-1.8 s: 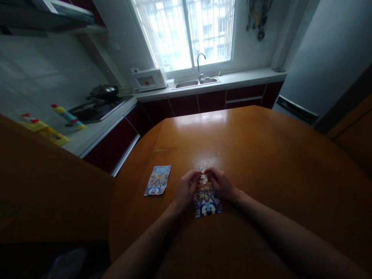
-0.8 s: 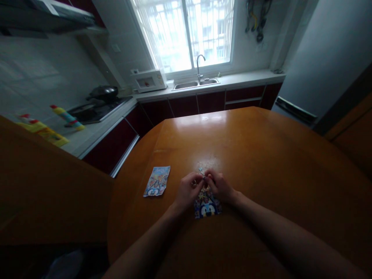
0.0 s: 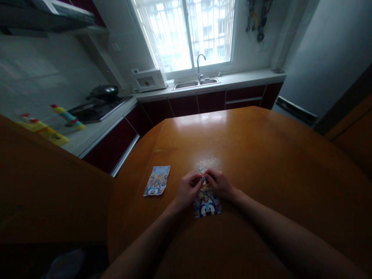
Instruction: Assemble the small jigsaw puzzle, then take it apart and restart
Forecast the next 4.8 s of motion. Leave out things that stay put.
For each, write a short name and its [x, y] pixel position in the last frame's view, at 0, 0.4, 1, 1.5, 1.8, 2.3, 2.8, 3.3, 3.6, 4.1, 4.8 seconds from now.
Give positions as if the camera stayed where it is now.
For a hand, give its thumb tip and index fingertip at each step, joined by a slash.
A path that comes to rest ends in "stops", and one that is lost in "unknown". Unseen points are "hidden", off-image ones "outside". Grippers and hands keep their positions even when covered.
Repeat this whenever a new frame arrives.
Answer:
left hand: [204, 180]/[205, 181] [204, 181]/[205, 183] [196, 175]/[198, 173] [195, 177]/[197, 176] [199, 180]/[199, 181] [193, 175]/[194, 175] [194, 229]/[191, 221] [188, 220]/[187, 219] [193, 187]/[189, 190] [200, 196]/[200, 196] [203, 201]/[206, 192]
right hand: [205, 176]/[204, 180] [205, 177]/[210, 185] [210, 171]/[208, 172] [212, 172]/[208, 169] [212, 168]/[208, 166] [209, 170]/[206, 160] [210, 167]/[208, 164] [211, 167]/[207, 168] [210, 168]/[207, 169] [211, 170]/[207, 170] [213, 173]/[207, 174]

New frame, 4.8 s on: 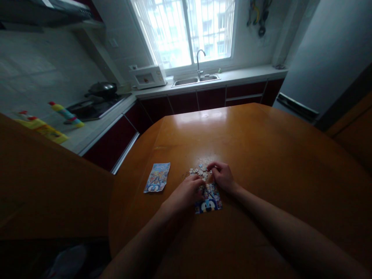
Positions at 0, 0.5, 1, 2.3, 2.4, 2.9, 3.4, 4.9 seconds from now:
small cartoon jigsaw puzzle: [209, 197] [208, 200] [206, 200] [204, 193] [204, 193] [204, 192] [201, 194] [204, 192]
left hand: [203, 198]/[206, 189] [198, 197]/[199, 189] [198, 195]/[203, 190] [202, 177]/[203, 177] [203, 176]/[203, 177] [199, 171]/[199, 173] [198, 170]/[198, 171] [193, 168]/[196, 167]
right hand: [212, 169]/[207, 171] [206, 182]/[202, 182] [208, 190]/[204, 190] [207, 187]/[205, 184] [209, 185]/[206, 185] [211, 176]/[207, 178] [200, 193]/[198, 190] [207, 176]/[206, 178]

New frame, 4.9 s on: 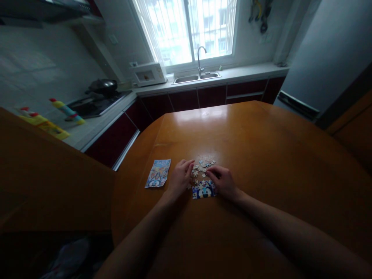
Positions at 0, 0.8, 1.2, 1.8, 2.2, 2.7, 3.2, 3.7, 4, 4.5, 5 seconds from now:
small cartoon jigsaw puzzle: [203, 188] [206, 187] [203, 187] [206, 188] [206, 194] stops
left hand: [194, 164]/[196, 163] [203, 188]/[204, 184] [197, 177]/[199, 178] [197, 195]/[207, 186] [195, 198]/[205, 191] [202, 189]/[203, 192] [204, 177]/[209, 178] [207, 179]/[208, 178] [202, 175]/[204, 176] [199, 174]/[201, 174] [197, 206]/[201, 193]
right hand: [207, 172]/[206, 174] [214, 169]/[208, 166] [212, 180]/[206, 180] [217, 182]/[210, 180] [216, 174]/[210, 174] [210, 188]/[210, 191] [208, 183]/[207, 188] [208, 179]/[207, 184] [210, 175]/[205, 175] [211, 175]/[208, 166] [209, 182]/[204, 182]

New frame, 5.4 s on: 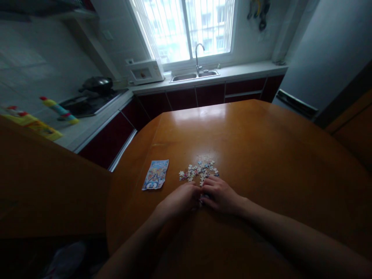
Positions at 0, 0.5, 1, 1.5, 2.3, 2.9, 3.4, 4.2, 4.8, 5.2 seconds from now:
small cartoon jigsaw puzzle: [202, 197] [200, 198] [200, 198] [199, 195] [205, 194] [207, 191] [207, 189] stops
left hand: [199, 203]/[203, 203] [193, 182]/[200, 183] [195, 172]/[198, 174] [197, 175]/[200, 175] [201, 199]/[203, 194] [211, 189]/[211, 186] [208, 179]/[209, 180] [211, 180]/[209, 182] [201, 181]/[201, 182] [198, 202]/[202, 199]
right hand: [203, 199]/[202, 197] [203, 203]/[202, 199] [204, 201]/[203, 196] [206, 196]/[201, 196] [207, 190]/[206, 193] [211, 179]/[206, 175] [209, 175]/[210, 174] [208, 176]/[208, 175] [214, 172]/[208, 166] [221, 190]/[220, 183]

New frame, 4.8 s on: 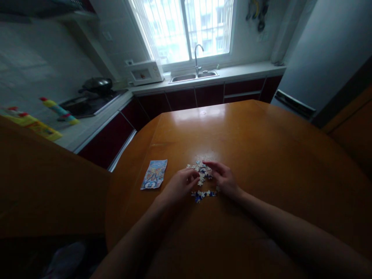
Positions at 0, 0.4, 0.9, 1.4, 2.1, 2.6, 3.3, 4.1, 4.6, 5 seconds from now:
small cartoon jigsaw puzzle: [204, 185] [204, 185] [204, 185] [204, 186] [203, 178] stops
left hand: [198, 180]/[199, 181] [196, 201]/[200, 197] [193, 199]/[196, 195] [192, 196]/[196, 198] [200, 178]/[203, 181] [203, 178]/[203, 179] [205, 180]/[205, 180] [205, 178]/[204, 181] [199, 174]/[201, 174] [201, 174]/[202, 175]
right hand: [212, 171]/[206, 165] [219, 188]/[218, 182] [215, 185]/[216, 184] [219, 196]/[212, 195] [207, 183]/[203, 184] [206, 183]/[202, 181] [206, 180]/[205, 183] [205, 179]/[205, 181] [207, 175]/[208, 182] [210, 173]/[205, 173]

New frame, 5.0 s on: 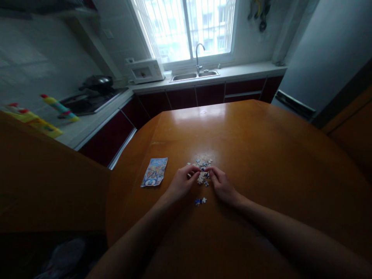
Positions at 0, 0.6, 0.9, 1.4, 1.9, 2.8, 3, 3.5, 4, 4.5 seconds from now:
small cartoon jigsaw puzzle: [203, 174] [204, 174] [203, 173] [202, 174] [203, 173] [202, 171] [202, 172] [206, 174] [202, 171] [191, 177]
left hand: [200, 173]/[202, 174] [203, 176]/[205, 174] [203, 176]/[204, 175] [198, 171]/[202, 171] [193, 165]/[196, 164] [202, 189]/[201, 187] [201, 200]/[203, 187] [200, 205]/[208, 170] [197, 167]/[197, 158] [180, 165]/[181, 161]
right hand: [209, 172]/[204, 172] [206, 177]/[201, 177] [205, 178]/[200, 180] [206, 176]/[201, 175] [202, 191]/[200, 191] [208, 181]/[202, 182] [208, 178]/[206, 176] [216, 171]/[211, 170] [203, 179]/[205, 162] [199, 165]/[194, 165]

